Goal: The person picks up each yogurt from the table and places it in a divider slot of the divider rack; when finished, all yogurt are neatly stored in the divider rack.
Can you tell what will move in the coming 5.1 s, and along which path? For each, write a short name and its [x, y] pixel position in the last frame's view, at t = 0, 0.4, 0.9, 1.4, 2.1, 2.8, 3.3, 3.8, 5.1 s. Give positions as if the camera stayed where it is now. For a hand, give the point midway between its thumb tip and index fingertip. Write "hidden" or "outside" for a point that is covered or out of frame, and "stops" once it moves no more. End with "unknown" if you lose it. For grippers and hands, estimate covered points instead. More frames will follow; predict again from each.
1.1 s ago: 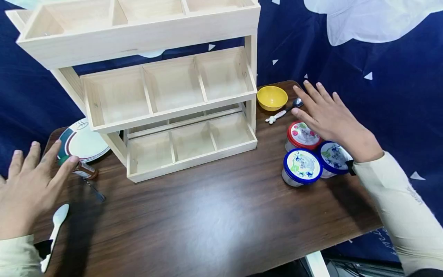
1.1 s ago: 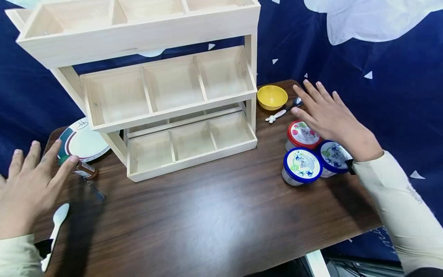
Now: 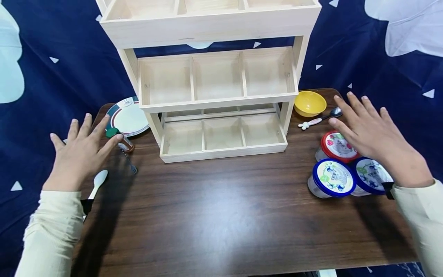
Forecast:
blue-lidded yogurt cup: [370, 177] [370, 177] [370, 177] [370, 177] [370, 177] [370, 176] [371, 176] hidden [338, 137]

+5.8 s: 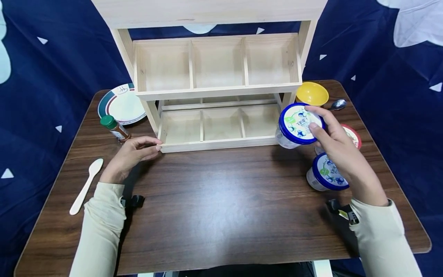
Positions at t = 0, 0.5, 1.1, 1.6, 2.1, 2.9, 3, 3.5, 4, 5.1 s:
blue-lidded yogurt cup: [300, 126] [270, 124] [246, 126] [234, 123] [214, 122] [190, 123] [189, 122] [182, 120] [178, 122] [179, 125]
right hand: [304, 114] [273, 112] [247, 116] [233, 113] [211, 112] [187, 111] [185, 111] [179, 108] [174, 111] [186, 117]

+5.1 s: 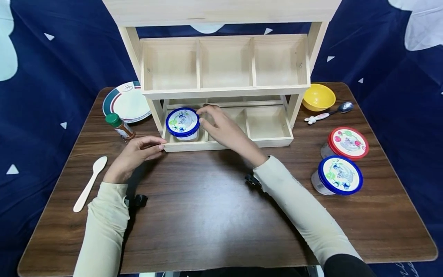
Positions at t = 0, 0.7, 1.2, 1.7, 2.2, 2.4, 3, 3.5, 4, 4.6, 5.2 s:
right hand: [192, 117] [230, 113] [261, 104] [294, 102] [321, 110] [332, 112] [367, 121] [389, 138] [380, 151] [363, 162] [350, 168]

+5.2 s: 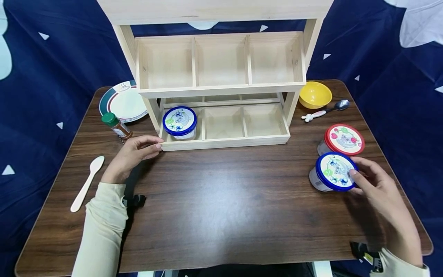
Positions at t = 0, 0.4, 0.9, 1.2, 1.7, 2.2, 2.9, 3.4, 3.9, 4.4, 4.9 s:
blue-lidded yogurt cup: [334, 172] [336, 172] [333, 170] [332, 171] [333, 170] [332, 168] [335, 155] [325, 138] [316, 130] [300, 125] [285, 120]
right hand: [346, 165] [344, 171] [340, 170] [341, 169] [342, 169] [343, 168] [347, 152] [336, 135] [326, 126] [308, 119] [290, 113]

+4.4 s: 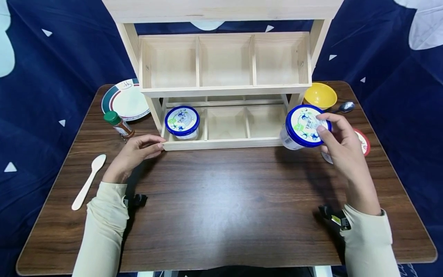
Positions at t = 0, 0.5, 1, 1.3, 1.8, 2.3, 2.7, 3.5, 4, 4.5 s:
blue-lidded yogurt cup: [306, 128] [290, 122] [269, 120] [259, 120] [243, 123] [230, 120] stops
right hand: [313, 121] [295, 115] [273, 114] [262, 114] [245, 117] [233, 113] [233, 111] [228, 113] [235, 114] [256, 113]

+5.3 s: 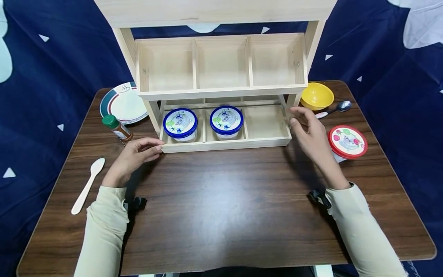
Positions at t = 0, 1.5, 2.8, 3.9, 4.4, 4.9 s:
red-lidded yogurt cup: [345, 144] [345, 144] [341, 144] [337, 137] [332, 129] [320, 124]
right hand: [287, 113] [365, 123] [350, 139] [345, 133] [341, 125] [329, 119]

